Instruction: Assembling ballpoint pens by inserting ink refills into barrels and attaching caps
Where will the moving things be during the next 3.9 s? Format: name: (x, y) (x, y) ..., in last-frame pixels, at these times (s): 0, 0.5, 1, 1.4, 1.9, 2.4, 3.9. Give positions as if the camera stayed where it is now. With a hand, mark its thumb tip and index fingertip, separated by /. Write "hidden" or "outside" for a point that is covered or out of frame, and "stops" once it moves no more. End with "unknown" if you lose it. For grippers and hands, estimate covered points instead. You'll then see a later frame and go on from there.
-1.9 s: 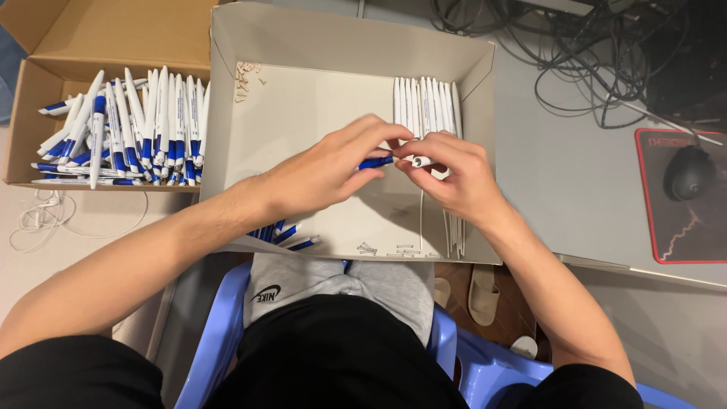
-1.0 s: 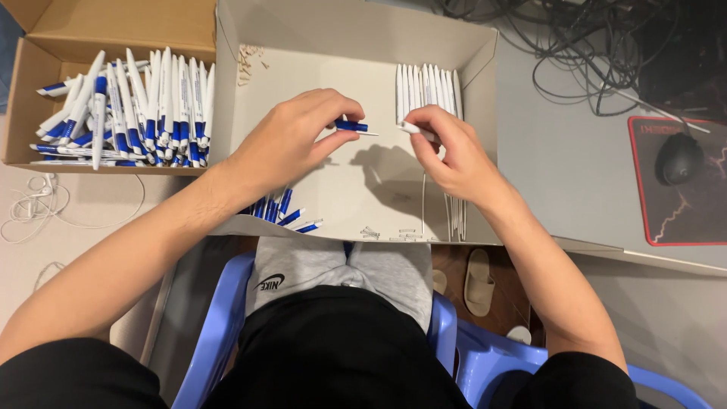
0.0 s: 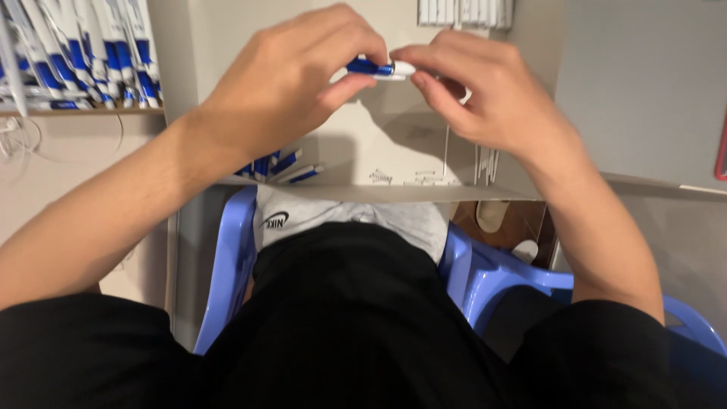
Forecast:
blue pen cap with white clip: (368, 67) (368, 76) (362, 70) (359, 51) (363, 50) (354, 68) (355, 72)
white pen barrel: (411, 70) (423, 78) (411, 74) (412, 58) (431, 47) (429, 69) (426, 78)
left hand: (375, 82)/(375, 63) (369, 87)/(372, 63) (372, 77)/(363, 70) (374, 60)/(364, 36) (358, 64)/(373, 45) (348, 84)/(351, 61) (354, 84)/(357, 65)
right hand: (417, 72)/(398, 61) (412, 86)/(411, 75) (403, 75)/(394, 68) (418, 60)/(414, 56) (453, 59)/(437, 41) (452, 80)/(438, 75) (448, 95)/(429, 73)

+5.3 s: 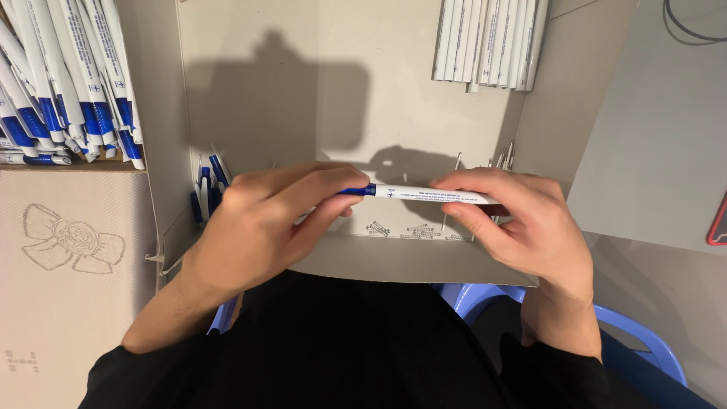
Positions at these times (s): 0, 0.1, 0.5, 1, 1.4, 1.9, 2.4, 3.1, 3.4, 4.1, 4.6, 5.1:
blue pen cap with white clip: (358, 191) (360, 193) (370, 204) (361, 195) (371, 203) (367, 207) (368, 208) (366, 212) (355, 206) (358, 212) (355, 218) (346, 223)
white pen barrel: (435, 195) (437, 195) (429, 206) (434, 198) (429, 204) (431, 205) (436, 207) (425, 210) (432, 203) (430, 211) stops
left hand: (355, 204)/(361, 181) (356, 206)/(366, 179) (362, 213)/(373, 195) (358, 203)/(366, 181) (354, 207)/(371, 192) (360, 215)/(371, 196) (360, 216)/(372, 198) (360, 219)/(371, 200) (359, 220)/(362, 196) (360, 221)/(362, 202) (356, 227)/(361, 206) (354, 229)/(358, 212)
right hand: (449, 207)/(443, 187) (451, 206)/(444, 185) (453, 206)/(442, 209) (448, 206)/(441, 188) (461, 200)/(444, 203) (453, 207)/(440, 196) (443, 211)/(440, 200) (452, 205)/(443, 214) (445, 208)/(445, 195) (465, 203)/(451, 216) (462, 214)/(441, 215) (447, 233)/(443, 199)

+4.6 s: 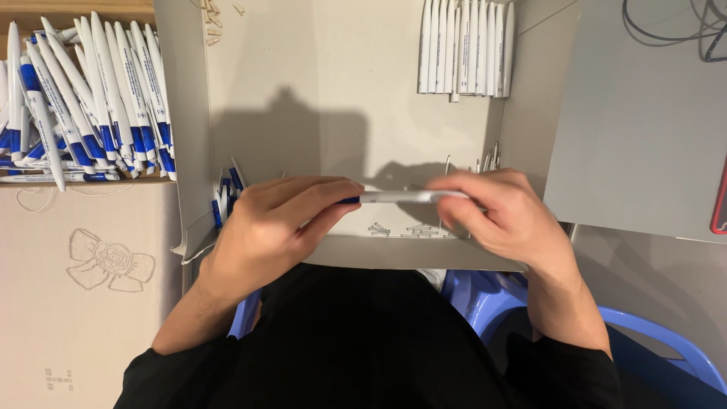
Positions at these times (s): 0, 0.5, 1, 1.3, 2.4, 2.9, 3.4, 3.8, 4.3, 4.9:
blue pen cap with white clip: (349, 200) (341, 203) (251, 188) (177, 175) hidden hidden hidden hidden hidden hidden
white pen barrel: (413, 197) (411, 195) (418, 211) (207, 157) hidden hidden hidden hidden hidden hidden
thin white ink refill: (446, 169) (446, 169) (446, 169) (446, 172) (446, 179) (446, 177) (455, 149) (458, 138) (453, 142) (442, 191)
left hand: (351, 208)/(353, 190) (349, 209)/(350, 193) (357, 220)/(363, 212) (209, 163)/(191, 150) (205, 117)/(200, 123) (388, 183)/(396, 175) (405, 186)/(403, 183) (400, 185)/(412, 182) (390, 168)/(387, 176) (402, 177)/(413, 182)
right hand: (442, 195)/(426, 200) (431, 213)/(425, 184) (441, 214)/(441, 225) (433, 202)/(410, 185) (450, 203)/(476, 212) (462, 199)/(471, 212) (462, 183)/(474, 193) (467, 172)/(477, 181) (463, 162)/(451, 148) (434, 187)/(427, 179)

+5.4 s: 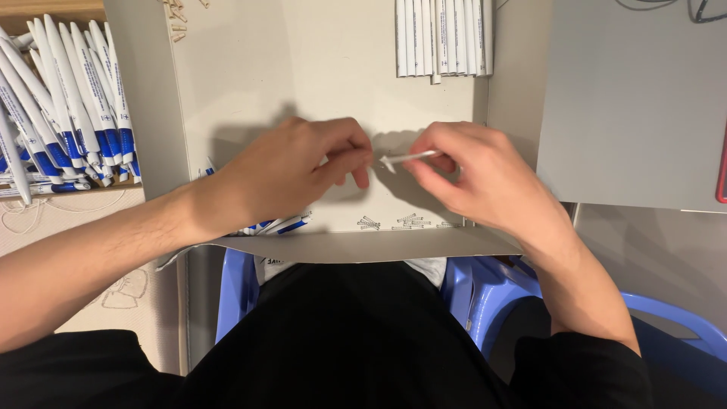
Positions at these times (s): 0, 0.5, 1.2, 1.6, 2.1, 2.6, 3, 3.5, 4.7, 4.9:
thin white ink refill: (418, 156) (399, 155) (393, 158) (398, 164) (462, 127) (489, 111) (482, 118) (423, 143) hidden hidden
small metal spring: (375, 158) (345, 149) (355, 152) (388, 136) (429, 116) (466, 93) (454, 106) (394, 141) hidden hidden
white pen barrel: (401, 36) (401, 36) (401, 36) (401, 36) (401, 36) (411, 56) (378, 91) (347, 142) (363, 124) (370, 123)
left hand: (367, 157)/(369, 171) (334, 150)/(346, 153) (340, 149)/(346, 151) (370, 158)/(369, 166) (357, 60)/(372, 41) (375, 41)/(378, 52) (375, 98)/(374, 89) (359, 147)/(351, 138) (283, 184)/(239, 166) (257, 167)/(250, 171)
right hand: (412, 164)/(421, 167) (404, 167)/(396, 148) (407, 164)/(396, 158) (409, 167)/(390, 156) (445, 119)/(439, 127) (479, 102)/(483, 102) (473, 118)/(475, 116) (413, 137)/(418, 147) (353, 144)/(359, 147) (362, 142)/(362, 144)

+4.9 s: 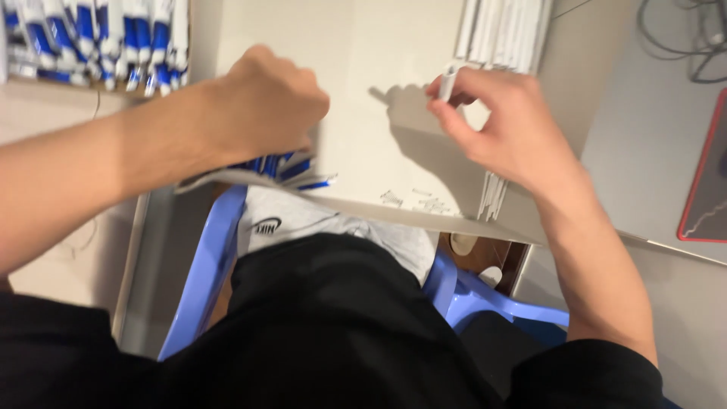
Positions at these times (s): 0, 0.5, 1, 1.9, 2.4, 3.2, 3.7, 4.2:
white pen barrel: (448, 85) (455, 63) (447, 66) (460, 78) (461, 79) (463, 82) (457, 82) (455, 82)
blue pen cap with white clip: hidden (392, 25) (391, 34) hidden hidden outside (400, 52) hidden
small beige plastic plunger: hidden hidden hidden hidden hidden (402, 6) (414, 56) hidden
left hand: (284, 118)/(280, 119) (399, 40)/(409, 18) (397, 53)/(405, 33) outside outside (390, 4)/outside (388, 52)/(389, 29) (359, 23)/(378, 41)
right hand: (436, 102)/(432, 106) (448, 78)/(446, 84) (448, 82)/(438, 79) (456, 89)/(464, 102) (456, 88)/(464, 103) (458, 89)/(463, 103) (457, 93)/(449, 101) (455, 94)/(475, 115)

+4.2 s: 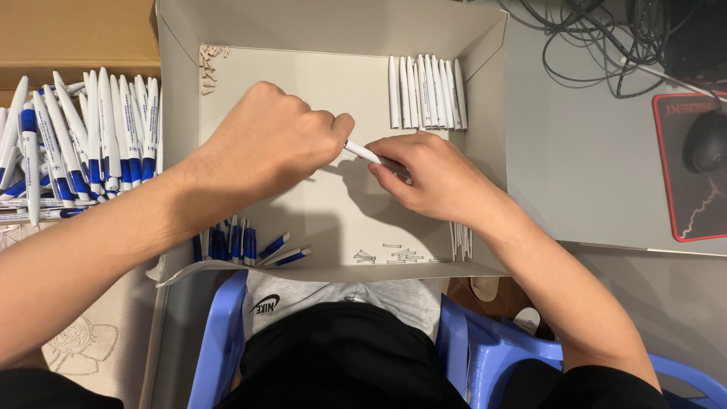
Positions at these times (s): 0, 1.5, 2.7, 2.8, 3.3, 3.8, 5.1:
blue pen cap with white clip: hidden (324, 135) (325, 148) (327, 148) (339, 157) hidden hidden
small beige plastic plunger: hidden (355, 150) (339, 153) (339, 153) hidden hidden hidden
left hand: (292, 130)/(309, 139) (361, 173)/(344, 154) (322, 160)/(318, 147) (324, 161)/(313, 150) (331, 163)/(326, 161) (358, 163)/(361, 138) (346, 162)/(344, 153)
right hand: (376, 165)/(397, 177) (370, 169)/(360, 161) (374, 168)/(350, 146) (375, 168)/(351, 146) (377, 168)/(357, 149) (374, 152)/(364, 142) (382, 149)/(373, 151)

